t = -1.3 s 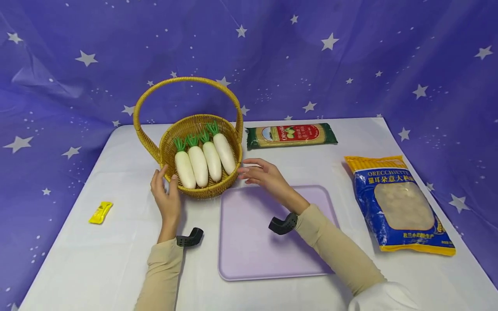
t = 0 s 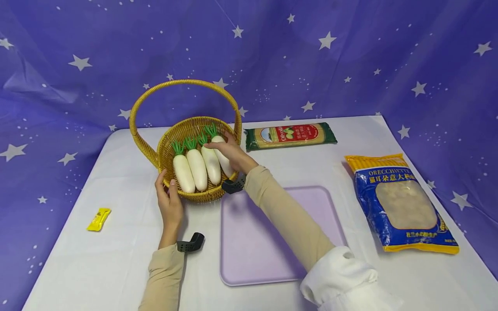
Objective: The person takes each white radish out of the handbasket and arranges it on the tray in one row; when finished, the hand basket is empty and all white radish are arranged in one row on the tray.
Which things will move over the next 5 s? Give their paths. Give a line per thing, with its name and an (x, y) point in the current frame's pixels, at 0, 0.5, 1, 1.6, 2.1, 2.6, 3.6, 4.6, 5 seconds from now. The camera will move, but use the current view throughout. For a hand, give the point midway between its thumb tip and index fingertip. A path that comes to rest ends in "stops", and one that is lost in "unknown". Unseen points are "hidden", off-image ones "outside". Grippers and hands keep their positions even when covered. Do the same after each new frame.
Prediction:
white radish with green top: (223, 155) (223, 154) (219, 153) (215, 155) (214, 154) (232, 174) (230, 244) stops
right hand: (213, 137) (217, 145) (216, 146) (208, 147) (213, 141) (234, 166) (224, 242) (233, 236) (240, 197)

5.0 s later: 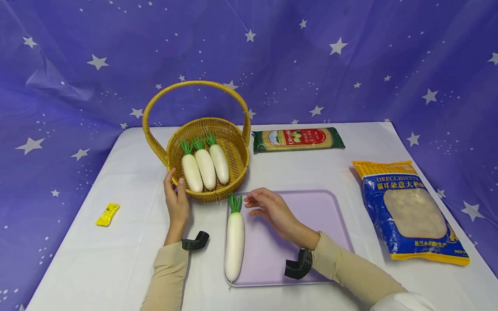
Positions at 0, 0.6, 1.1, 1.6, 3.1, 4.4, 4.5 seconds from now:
white radish with green top: (219, 163) (219, 163) (219, 163) (219, 162) (217, 162) (246, 196) (256, 204)
right hand: (247, 197) (232, 144) (224, 136) (218, 146) (211, 156) (242, 199) (253, 207)

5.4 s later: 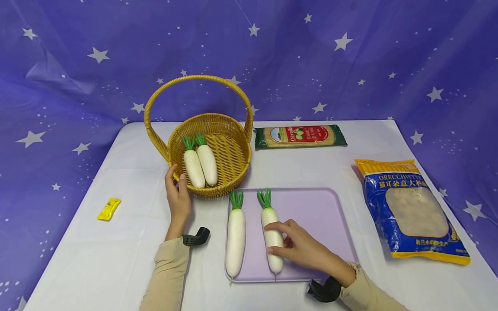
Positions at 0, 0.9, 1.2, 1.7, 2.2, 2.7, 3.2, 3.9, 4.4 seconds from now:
right hand: (266, 241) (268, 240) (279, 223) (297, 180) (235, 132) (221, 125) (210, 149) (201, 159) (198, 158)

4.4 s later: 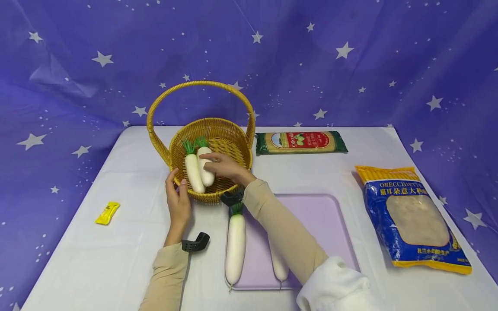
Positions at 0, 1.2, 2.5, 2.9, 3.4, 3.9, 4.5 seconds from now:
white radish with green top: (206, 166) (300, 213) (312, 246) stops
right hand: (199, 162) (299, 215) (306, 243) (300, 220) (224, 163) (208, 141) (204, 160)

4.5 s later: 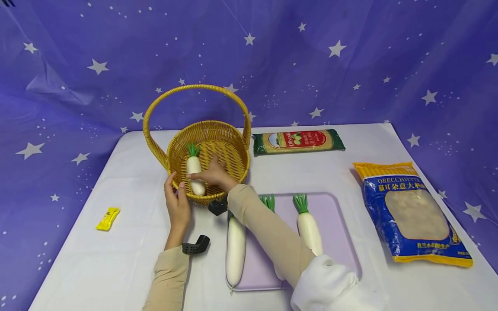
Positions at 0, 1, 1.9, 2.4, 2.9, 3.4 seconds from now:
white radish with green top: (196, 175) (196, 175) (219, 172) (328, 213) (341, 244) (346, 245)
right hand: (201, 163) (187, 171) (221, 167) (330, 213) (335, 244) (337, 243)

